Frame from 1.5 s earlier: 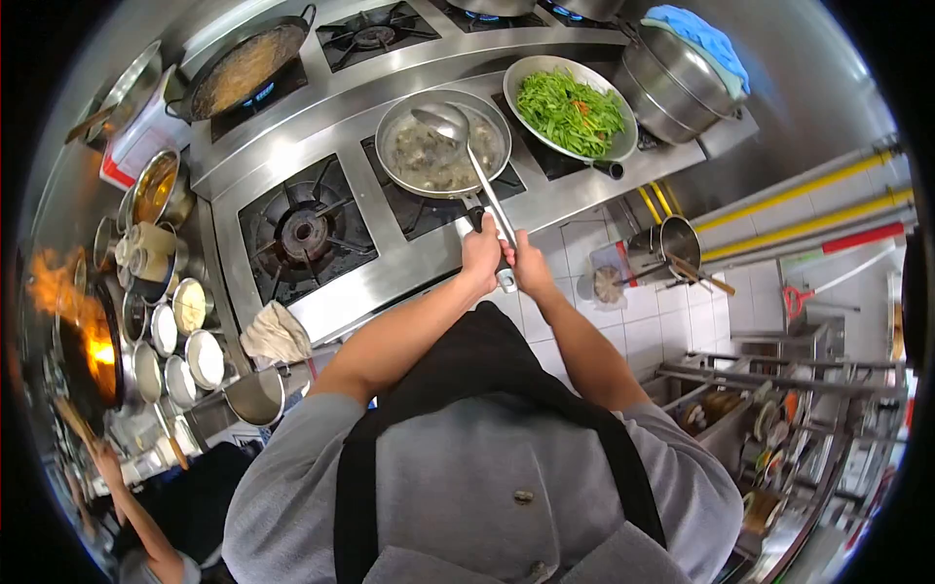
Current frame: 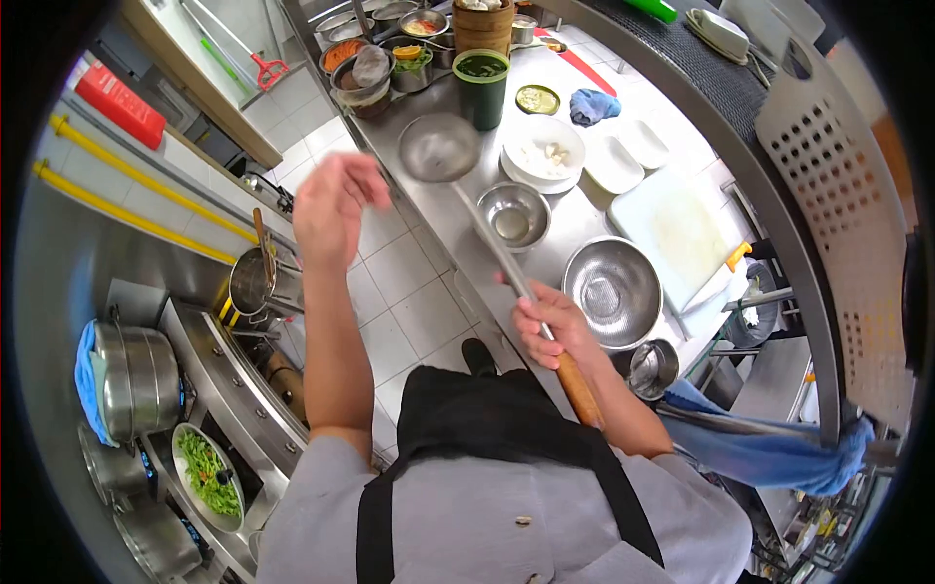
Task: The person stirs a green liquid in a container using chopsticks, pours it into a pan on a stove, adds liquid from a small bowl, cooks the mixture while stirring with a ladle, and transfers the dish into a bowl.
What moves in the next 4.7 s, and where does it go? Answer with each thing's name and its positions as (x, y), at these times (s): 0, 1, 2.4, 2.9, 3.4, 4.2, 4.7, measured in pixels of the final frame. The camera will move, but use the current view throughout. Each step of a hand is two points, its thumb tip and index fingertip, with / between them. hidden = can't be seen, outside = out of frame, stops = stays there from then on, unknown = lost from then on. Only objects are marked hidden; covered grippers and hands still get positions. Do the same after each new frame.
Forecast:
steel ladle with wooden handle: (494, 245) (490, 182) (303, 362) (253, 571) outside (238, 559) (295, 376)
green plastic jug: (481, 88) (484, 87) (154, 418) outside outside outside (178, 440)
left hand: (339, 162)/(370, 158) (465, 60)/(457, 67) (128, 429)/(139, 431) outside outside outside (141, 453)/(149, 463)
right hand: (523, 300)/(499, 281) (501, 232)/(491, 221) (358, 372)/(339, 364) (259, 563)/(261, 563) outside (255, 556)/(252, 556) (342, 408)/(326, 394)

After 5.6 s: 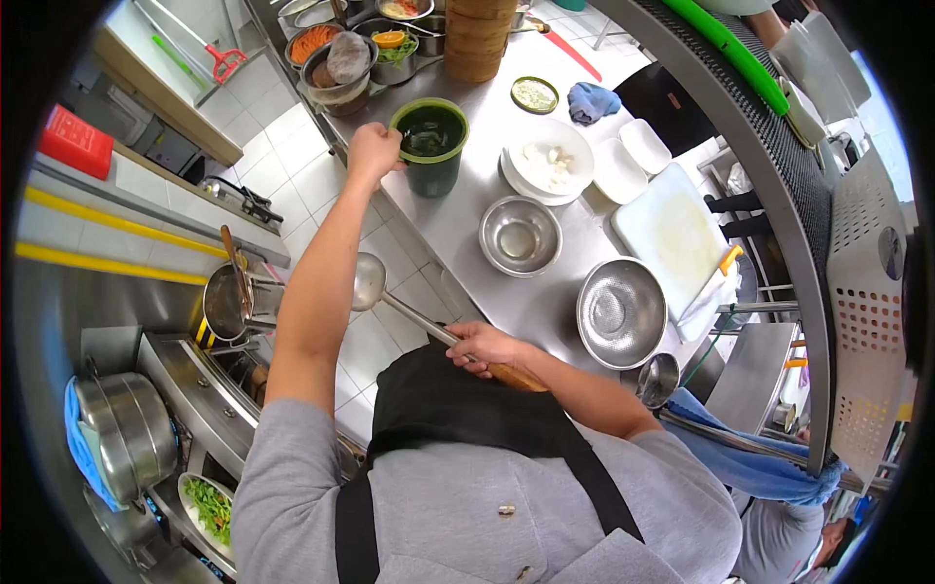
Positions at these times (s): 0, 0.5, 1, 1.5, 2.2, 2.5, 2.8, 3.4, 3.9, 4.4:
steel ladle with wooden handle: (421, 320) (400, 318) (311, 335) (282, 406) (283, 381) (286, 347) (299, 326) (314, 333) (323, 326) (315, 325)
long wooden chopsticks: (239, 293) (239, 293) (239, 293) (239, 293) (191, 227) (457, 99) (449, 105) (460, 61) (468, 59) (482, 60)
left hand: (396, 128)/(395, 142) (392, 133)/(391, 136) (312, 342)/(314, 310) (283, 397)/(284, 397) (287, 370)/(292, 373) (293, 338)/(296, 343) (309, 319)/(311, 318) (324, 325)/(327, 330) (334, 317)/(336, 323) (327, 314)/(328, 321)
right hand: (450, 351)/(437, 339) (425, 347)/(420, 340) (309, 343)/(320, 344) (231, 263)/(242, 264) (174, 228)/(182, 224) (413, 63)/(441, 80) (435, 73)/(459, 86) (443, 70)/(464, 82) (437, 75)/(457, 91) (452, 70)/(468, 82)

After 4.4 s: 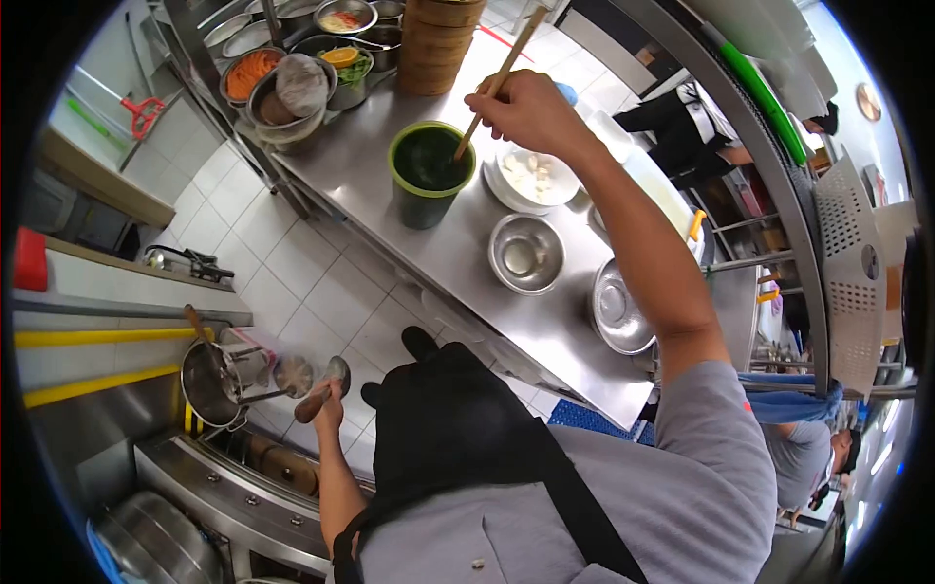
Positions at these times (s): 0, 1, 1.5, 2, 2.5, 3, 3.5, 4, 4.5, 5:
steel ladle with wooden handle: (324, 390) (324, 390) (322, 391) (323, 393) (321, 390) (315, 397) (306, 414) (321, 468) (339, 434) (454, 392)
long wooden chopsticks: (497, 83) (472, 78) (474, 96) (474, 86) (496, 92) (637, 122) (594, 153) (197, 398) (225, 376) (225, 376)
left hand: (335, 376)/(336, 381) (332, 376)/(334, 384) (333, 376)/(335, 383) (332, 379)/(334, 385) (332, 378)/(333, 383) (326, 382)/(327, 388) (314, 404)/(313, 406) (322, 460)/(323, 458) (346, 424)/(341, 424) (390, 158)/(376, 171)
right hand: (472, 97)/(483, 108) (446, 96)/(461, 106) (454, 109)/(474, 122) (456, 94)/(467, 106) (484, 84)/(495, 92) (602, 129)/(589, 124) (580, 160)/(569, 147) (180, 399)/(186, 390) (348, 449)/(359, 442) (503, 426)/(497, 416)

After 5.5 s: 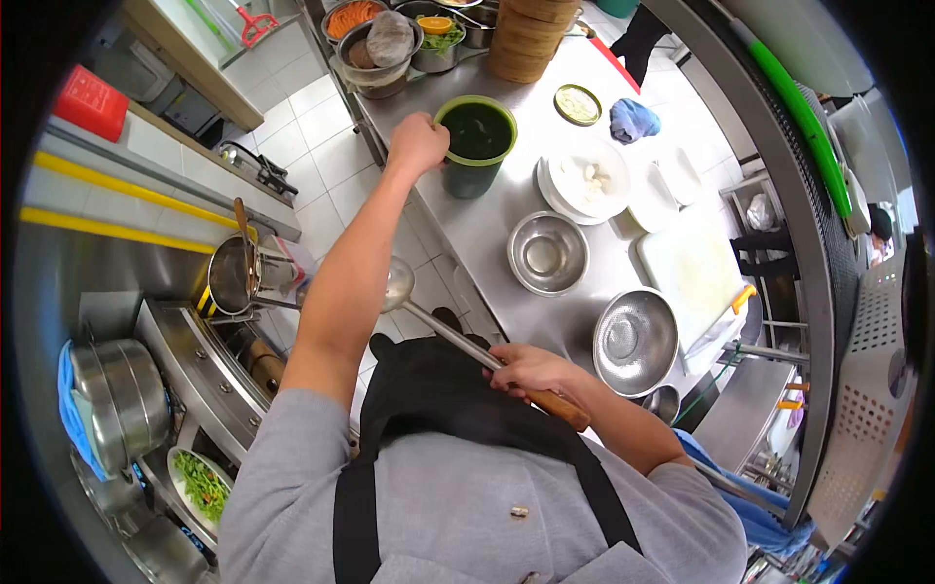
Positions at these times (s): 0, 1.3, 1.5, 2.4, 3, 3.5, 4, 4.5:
steel ladle with wooden handle: (462, 342) (285, 529) (285, 574) outside outside outside stops
green plastic jug: (473, 145) outside outside outside outside outside stops
left hand: (440, 122)/(437, 133) outside outside outside outside outside outside outside
right hand: (497, 382)/(489, 373) (337, 540)/(307, 518) (308, 577)/(293, 559) outside outside outside stops

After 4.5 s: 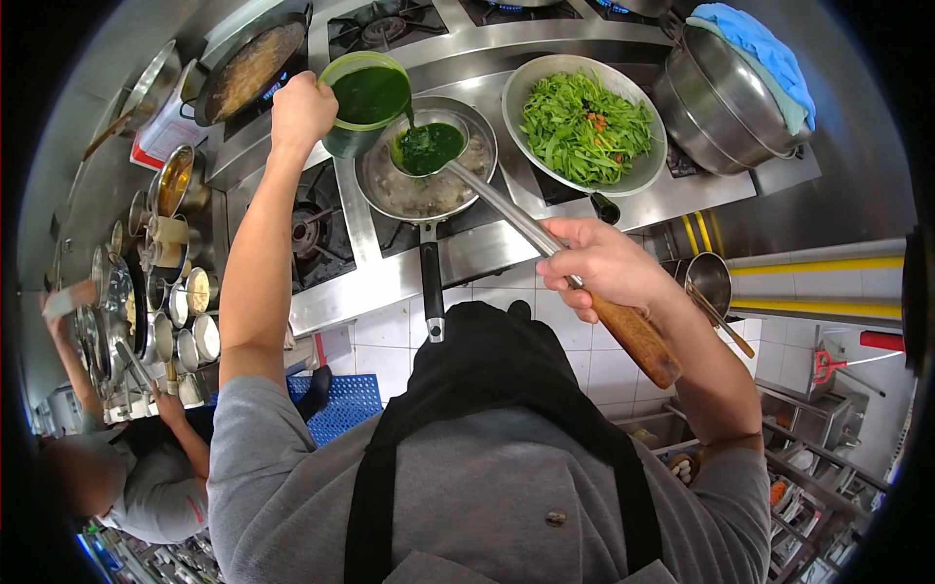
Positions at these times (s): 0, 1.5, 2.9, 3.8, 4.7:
steel ladle with wooden handle: (511, 213) (511, 214) (533, 119) (511, 148) (521, 126)
green plastic jug: (364, 102) (364, 99) (327, 367) (309, 403) (455, 536)
left hand: (323, 79)/(312, 87) (320, 75)/(312, 82) (266, 421)/(283, 421) (269, 440)/(287, 450) outside/(463, 577)
right hand: (545, 268)/(548, 260) (541, 269)/(525, 248) (588, 139)/(556, 108) (573, 179)/(541, 141) (574, 136)/(541, 112)

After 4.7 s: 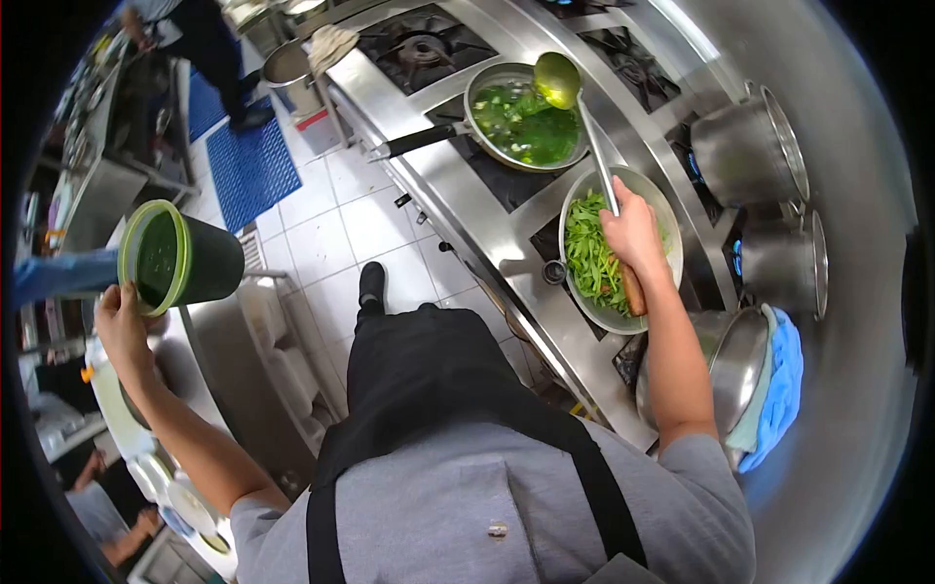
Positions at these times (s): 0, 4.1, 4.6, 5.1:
green plastic jug: (178, 258) (210, 572) stops

